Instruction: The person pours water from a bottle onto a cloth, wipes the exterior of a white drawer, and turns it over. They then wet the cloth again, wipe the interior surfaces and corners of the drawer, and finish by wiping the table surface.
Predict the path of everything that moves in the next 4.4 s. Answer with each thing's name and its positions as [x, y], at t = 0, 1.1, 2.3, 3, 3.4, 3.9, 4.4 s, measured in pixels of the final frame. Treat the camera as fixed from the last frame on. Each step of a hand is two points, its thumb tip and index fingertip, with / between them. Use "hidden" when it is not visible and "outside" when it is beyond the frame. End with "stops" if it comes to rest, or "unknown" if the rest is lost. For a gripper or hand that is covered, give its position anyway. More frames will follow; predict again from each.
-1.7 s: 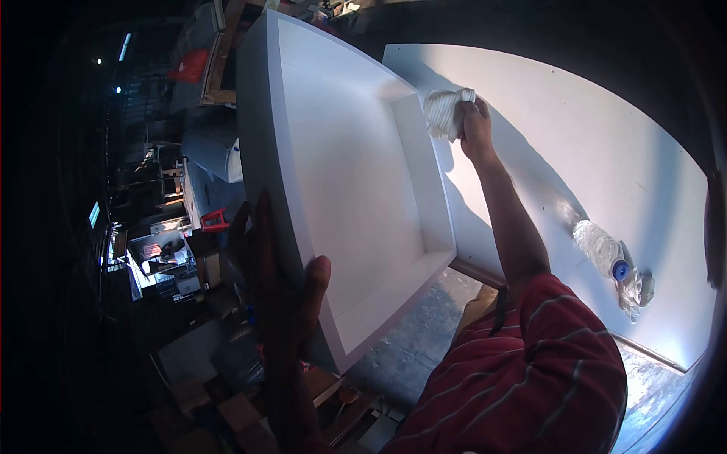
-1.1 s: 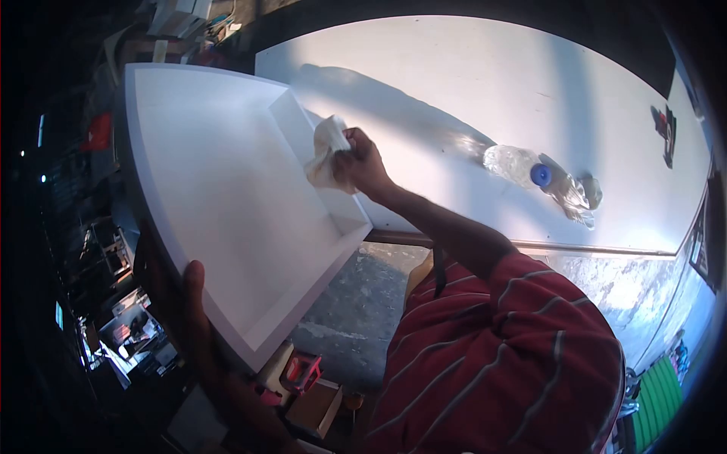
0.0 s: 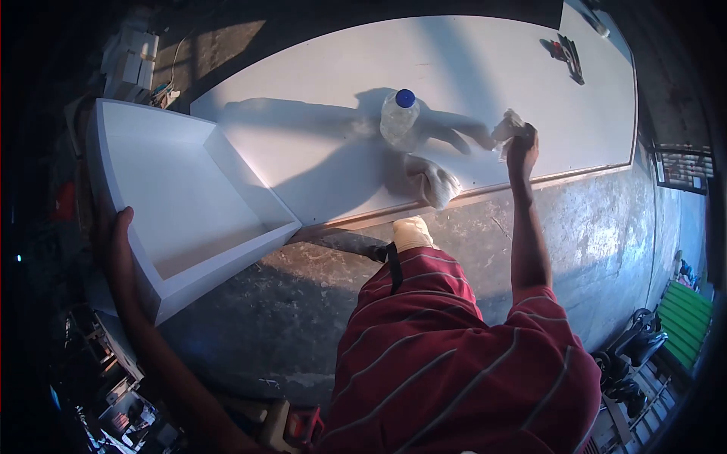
white wooden drawer: [187, 199] [136, 157] [136, 148] [134, 161] [138, 157] stops
white ribbed cloth: [509, 131] [214, 126] [216, 140] [246, 104] [239, 116] [139, 125] [216, 140]
left hand: [124, 206]/[102, 191] [149, 190]/[111, 174] [147, 189]/[110, 177] [144, 199]/[109, 185] [142, 194]/[108, 187] stops
right hand: [517, 133]/[521, 120] [215, 130]/[212, 127] [207, 152]/[202, 147] [218, 118]/[221, 116] [211, 134]/[213, 131] [122, 135]/[111, 128] [211, 150]/[209, 147]

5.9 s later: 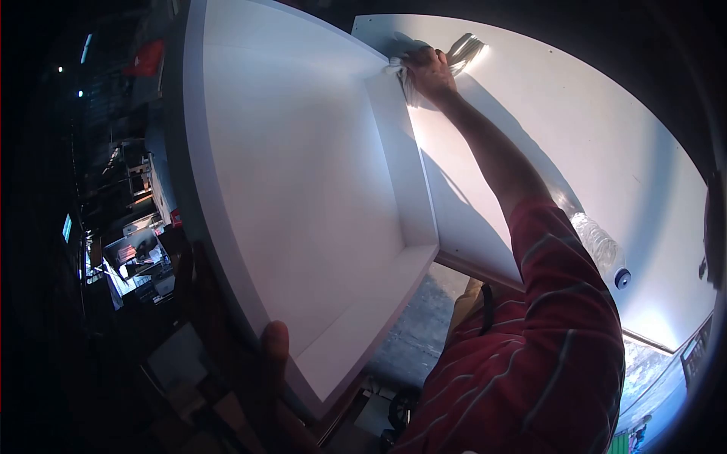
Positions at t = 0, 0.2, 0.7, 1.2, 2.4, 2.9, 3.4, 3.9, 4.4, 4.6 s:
white wooden drawer: [309, 187] [302, 198] [233, 282] [249, 359] [267, 318] [272, 320] hidden hidden hidden hidden
white ribbed cloth: [434, 61] [436, 64] [437, 222] [493, 95] [427, 28] [341, 158] outside [414, 182] [349, 208] [376, 197]
left hand: [292, 323]/[198, 247] [249, 314]/[200, 261] [166, 385]/[157, 351] [221, 427]/[224, 414] [244, 392]/[226, 376] [238, 389]/[220, 372] unknown
right hand: [408, 66]/[405, 59] [410, 65]/[410, 61] [424, 224]/[417, 211] [463, 77]/[456, 68] [405, 34]/[396, 24] [348, 176]/[335, 167] [403, 1]/outside [432, 177]/[419, 163] [368, 202]/[355, 186] [387, 183]/[375, 174]

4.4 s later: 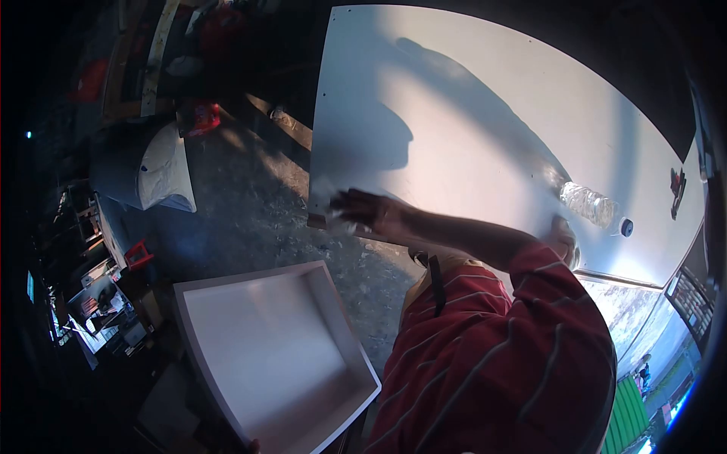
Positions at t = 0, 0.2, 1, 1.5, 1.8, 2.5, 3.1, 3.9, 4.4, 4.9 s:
white wooden drawer: hidden hidden hidden hidden hidden hidden hidden [213, 246] [271, 270] [278, 277]
white ribbed cloth: [343, 211] [368, 196] [368, 178] [529, 37] [427, 160] [435, 91] [626, 91] [476, 135] stops
clear plastic bottle with blue cap: [593, 207] [593, 207] [593, 207] [593, 207] [593, 207] [593, 207] [593, 207] [593, 207] [639, 249] [637, 261]
right hand: [360, 202]/[344, 186] [376, 179]/[361, 172] [374, 163]/[359, 155] [527, 49]/[524, 37] [443, 149]/[433, 131] [459, 108]/[448, 85] [612, 70]/[618, 75] [573, 213]/[600, 229] [643, 239]/[651, 253] [631, 256]/[635, 275]

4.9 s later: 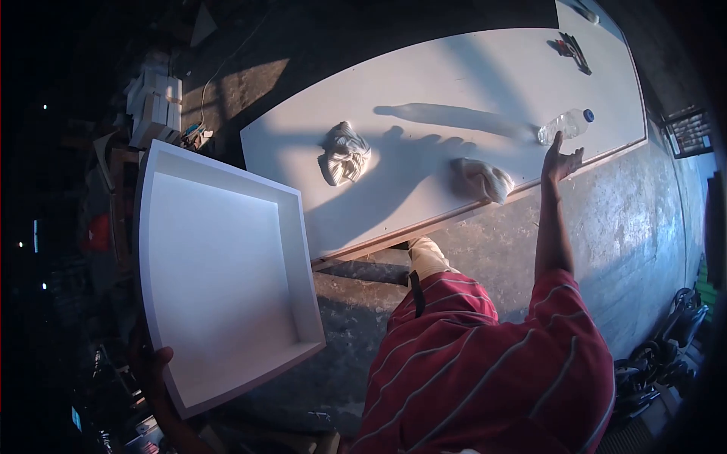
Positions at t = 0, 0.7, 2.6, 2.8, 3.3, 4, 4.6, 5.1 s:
white wooden drawer: [225, 272] [202, 279] [205, 226] [209, 220] [225, 173] [238, 158] [241, 147] [233, 181]
white ribbed cloth: [345, 154] [342, 234] [299, 140] [388, 48] [532, 95] [415, 58] [398, 146] [403, 132]
left hand: [166, 349]/[144, 314] [135, 346]/[119, 329] [132, 270]/[123, 271] [134, 263]/[122, 261] [152, 216]/[136, 214] [194, 220]/[162, 210] [206, 222]/[167, 190] [193, 214]/[175, 196]
right hand: [548, 127]/[575, 139] [352, 239]/[339, 229] [312, 138]/[304, 133] [385, 50]/[384, 46] [515, 73]/[525, 71] [429, 55]/[421, 49] [406, 137]/[396, 131] [414, 127]/[401, 122]

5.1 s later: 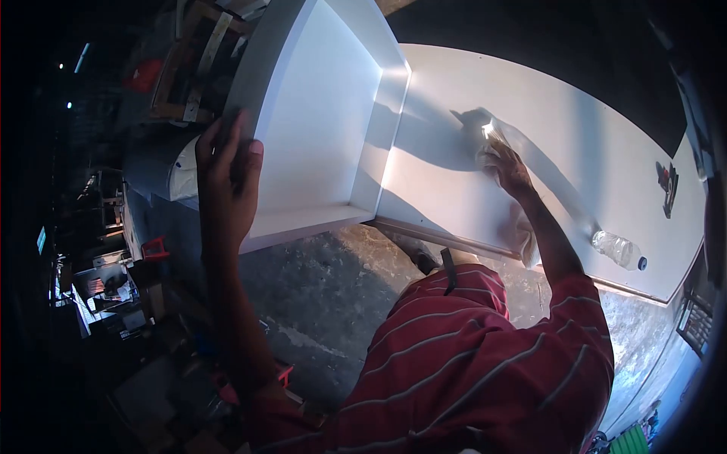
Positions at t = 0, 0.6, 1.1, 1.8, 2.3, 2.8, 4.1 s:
white wooden drawer: [316, 125] [332, 131] [329, 133] [325, 136] [333, 99] [330, 91] [317, 116]
white cloth: [526, 238] [526, 238] [526, 238] [455, 164] [352, 127] [351, 109] [357, 194]
white ribbed cloth: [491, 145] [480, 127] [591, 138] stops
left hand: [255, 141]/[241, 109] [270, 140]/[254, 108] unknown
right hand: [504, 151]/[497, 139] [484, 141]/[480, 128] [548, 217]/[562, 201] [455, 172]/[462, 150] [349, 131]/[354, 109] [341, 129]/[342, 104] [367, 200]/[350, 187]

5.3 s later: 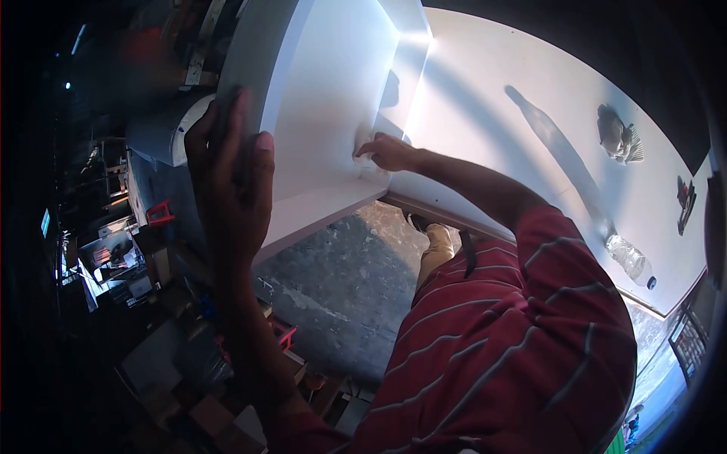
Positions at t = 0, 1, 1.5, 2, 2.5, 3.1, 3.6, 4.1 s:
white wooden drawer: [327, 108] [321, 107] [330, 98] [330, 75] [337, 67] [342, 57] [336, 51] [336, 52]
white cloth: [367, 157] [364, 170] [388, 109] [404, 48] [400, 77] [415, 61] outside outside
left hand: [265, 135]/[248, 95] [266, 134]/[246, 94] [263, 136]/[243, 94] [261, 140]/[240, 98] [260, 143]/[237, 100] [262, 141]/[240, 98] [255, 138]/[228, 97] [261, 141]/[241, 100]
right hand: [376, 153]/[360, 153] [374, 176]/[360, 173] [392, 127]/[383, 107] [412, 62]/[412, 47] [404, 84]/[401, 72] [422, 50]/[425, 45] outside outside

